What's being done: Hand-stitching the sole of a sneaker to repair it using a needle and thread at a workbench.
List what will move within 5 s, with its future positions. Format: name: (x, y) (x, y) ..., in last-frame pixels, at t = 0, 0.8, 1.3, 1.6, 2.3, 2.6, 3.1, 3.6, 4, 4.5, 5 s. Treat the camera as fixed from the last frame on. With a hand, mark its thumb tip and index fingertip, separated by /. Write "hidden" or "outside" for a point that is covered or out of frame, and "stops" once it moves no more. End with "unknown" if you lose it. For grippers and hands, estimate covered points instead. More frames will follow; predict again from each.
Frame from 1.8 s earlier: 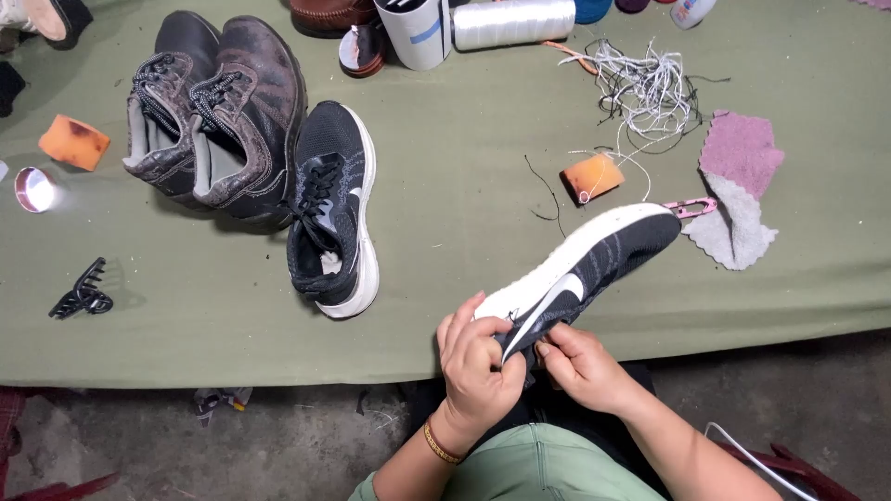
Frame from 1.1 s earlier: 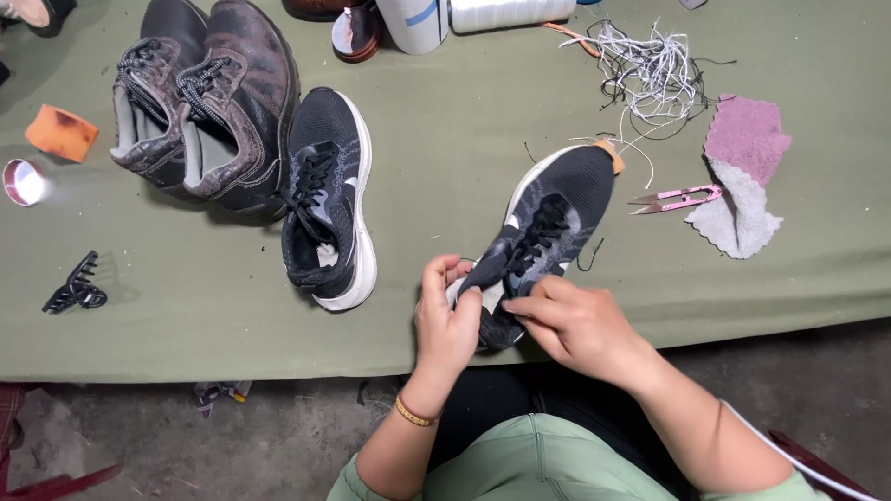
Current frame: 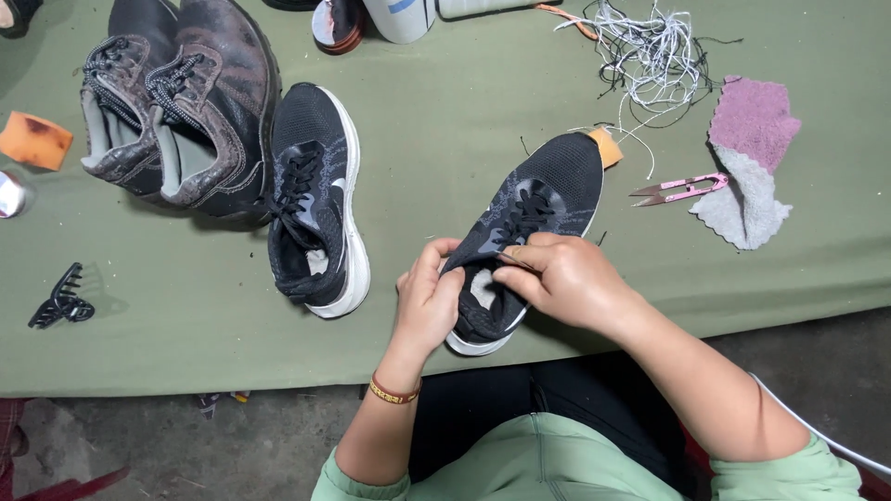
wooden-handled stitching awl: (493, 281) (489, 270) (487, 264) (487, 263) (488, 262) (488, 265) (489, 262) (491, 264) (495, 272) (501, 281) hidden
left hand: (457, 270)/(464, 245) (462, 273)/(460, 254) (465, 276)/(461, 259) (465, 275)/(461, 260) (467, 280)/(462, 260) (466, 280)/(461, 264) (466, 279)/(459, 257) (467, 280)/(467, 260) (464, 277)/(459, 256) stops
right hand: (501, 273)/(503, 265) (494, 276)/(501, 271) (490, 270)/(501, 270) (492, 271)/(501, 267) (499, 277)/(501, 273) (493, 278)/(500, 269) (498, 280)/(502, 275) (496, 272)/(498, 268) (526, 281)/(523, 277) (501, 288)/(504, 271) (526, 296)/(526, 296)

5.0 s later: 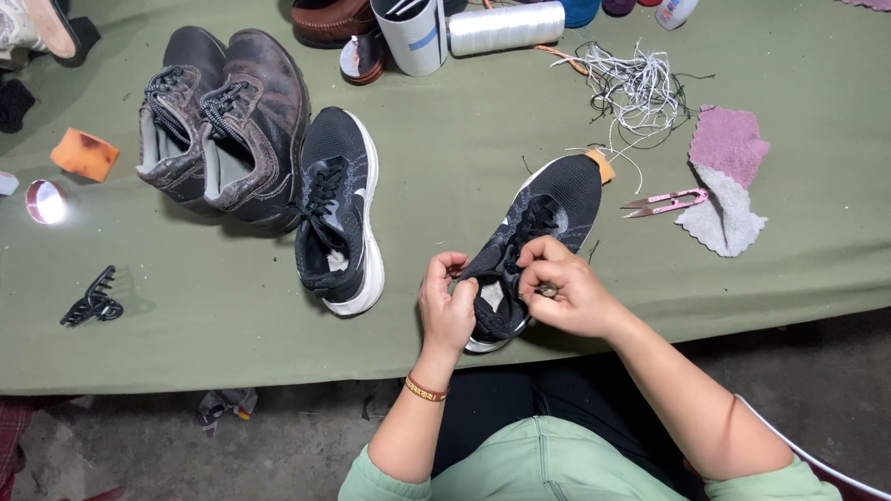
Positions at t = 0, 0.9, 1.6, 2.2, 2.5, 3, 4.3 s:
black sneaker with white sole: (532, 244) (530, 244) (535, 249) (532, 260) (533, 263) (532, 264) (497, 310)
wooden-handled stitching awl: hidden hidden hidden (601, 343) (613, 347) (642, 335) (602, 269)
black stitching thread: hidden hidden (550, 302) (564, 315) (571, 313) (592, 257) hidden
left hand: (472, 282)/(465, 262) (472, 283)/(467, 263) (476, 286)/(476, 267) (466, 289)/(502, 278) (484, 277)/(535, 265) (493, 290)/(511, 289) (525, 278)/(512, 266)
right hand: (526, 298)/(527, 298) (529, 309)/(538, 318) (584, 320)/(580, 332) (597, 314)/(588, 327) (611, 311)/(602, 322) (643, 283)/(632, 288) (569, 269)/(584, 233)

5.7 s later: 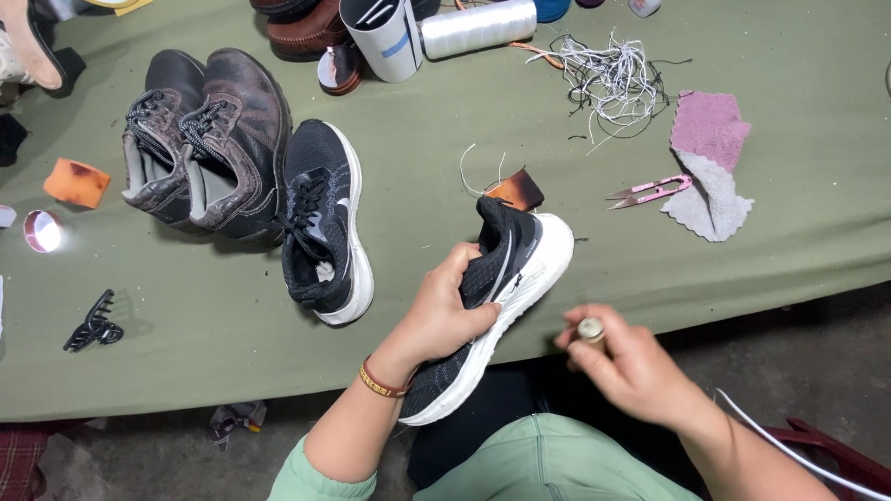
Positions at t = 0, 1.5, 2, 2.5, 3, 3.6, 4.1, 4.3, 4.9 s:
black sneaker with white sole: (487, 306) (495, 311) (497, 312) (508, 317) (511, 311) (518, 321) (528, 318) (539, 315) (545, 317)
wooden-handled stitching awl: (590, 333) (566, 346) (569, 350) (580, 355) (579, 357) (578, 358) (580, 360) (577, 360) hidden
left hand: (494, 306)/(491, 272) (503, 313)/(493, 285) (503, 315)/(500, 287) (522, 318)/(516, 294) (521, 332)/(526, 314) (547, 347)/(550, 347) (550, 350)/(542, 341) (519, 317)/(547, 314) (500, 325)/(512, 341)
right hand: (576, 348)/(566, 321) (563, 361)/(555, 335) (566, 364)/(557, 337) (577, 368)/(572, 330) (572, 369)/(564, 334) (564, 362)/(557, 331) (567, 362)/(566, 357) (563, 360)/(574, 362) (559, 356)/(574, 364)

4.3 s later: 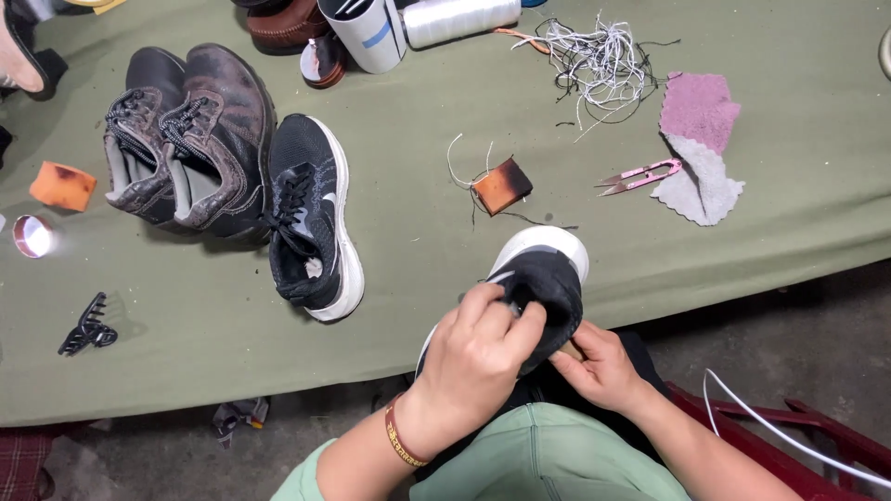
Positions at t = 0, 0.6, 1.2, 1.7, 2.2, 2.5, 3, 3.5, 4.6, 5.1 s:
black sneaker with white sole: (522, 306) (530, 308) (510, 305) (505, 315) (497, 301) (485, 279) (509, 274) (518, 274) (479, 297) (480, 297)
left hand: (503, 309)/(531, 305) (486, 317)/(498, 332) (502, 346)/(497, 354) (533, 385)/(531, 390) (552, 360)/(517, 375) (535, 348)/(495, 356) (533, 280)/(518, 265) (518, 292)/(499, 299) (506, 350)/(510, 360) (512, 351)/(516, 361)
right hand: (554, 351)/(565, 352) (550, 346)/(565, 353) (547, 333)/(550, 325) (552, 337)/(560, 328) (551, 322)/(553, 321) (527, 305)/(525, 290) (521, 308)/(524, 282) (523, 319)/(528, 306) (532, 330)/(535, 338) (529, 334)/(545, 320)

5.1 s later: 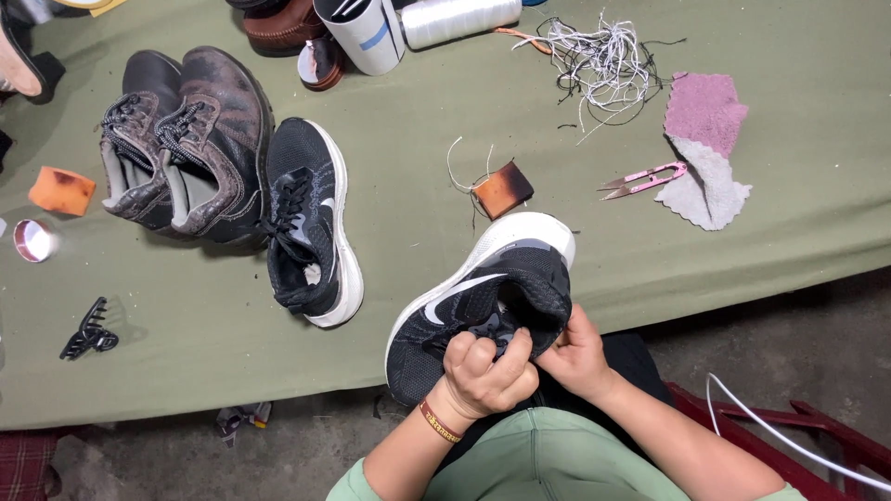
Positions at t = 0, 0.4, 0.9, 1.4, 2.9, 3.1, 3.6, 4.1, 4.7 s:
black sneaker with white sole: (480, 303) (481, 304) (484, 305) (480, 297) (478, 279) stops
wooden-handled stitching awl: hidden hidden hidden (535, 341) (559, 329) (579, 337) (567, 300) (558, 292) (563, 293)
black stitching thread: hidden hidden hidden hidden (532, 305) (531, 285) stops
left hand: (513, 361)/(517, 370) (520, 353)/(523, 362) (525, 355)/(524, 368) (518, 327)/(501, 347) (504, 285)/(490, 264) (512, 290)/(503, 265) (512, 290)/(496, 263) stops
right hand: (531, 340)/(547, 325) (545, 337)/(537, 344) (543, 346)/(535, 346) (539, 346)/(525, 315) (567, 350)/(563, 322) (582, 349)/(568, 326) (536, 303)/(539, 292) (538, 298)/(537, 291) (533, 294)/(535, 290)

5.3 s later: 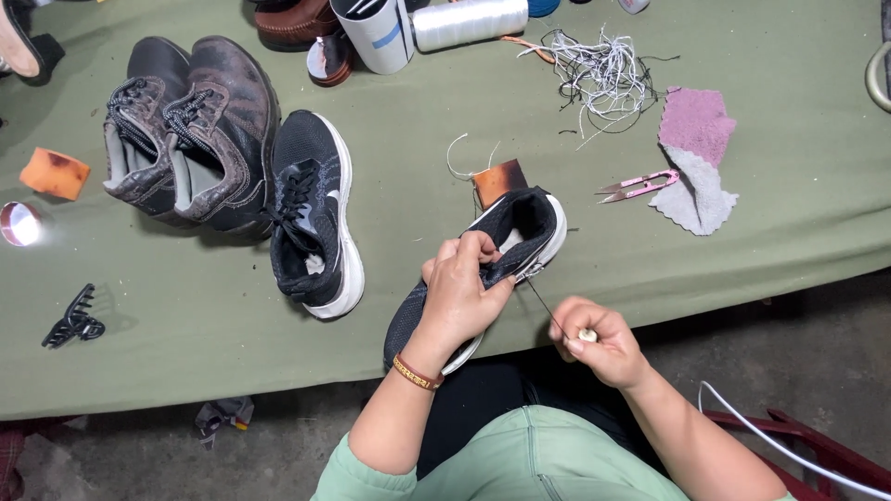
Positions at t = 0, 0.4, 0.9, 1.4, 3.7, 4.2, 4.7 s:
black sneaker with white sole: (479, 273) (476, 271) (478, 272) (481, 283) (465, 236) (475, 240) (497, 234)
wooden-handled stitching awl: (586, 335) (603, 360) hidden hidden hidden (612, 267) (552, 290)
black stitching thread: (546, 306) (545, 306) (547, 317) (562, 317) (562, 317) hidden hidden
left hand: (508, 285)/(491, 256) (504, 278)/(491, 254) (507, 272)/(506, 251) (505, 332)/(495, 287) (504, 285)/(512, 257) (488, 257)/(483, 267) (474, 239)/(498, 249)
right hand: (566, 349)/(566, 350) (579, 356)/(571, 329) (564, 357)/(598, 379) (604, 352)/(598, 323) outside (578, 254)/(579, 227) (515, 296)/(535, 238)

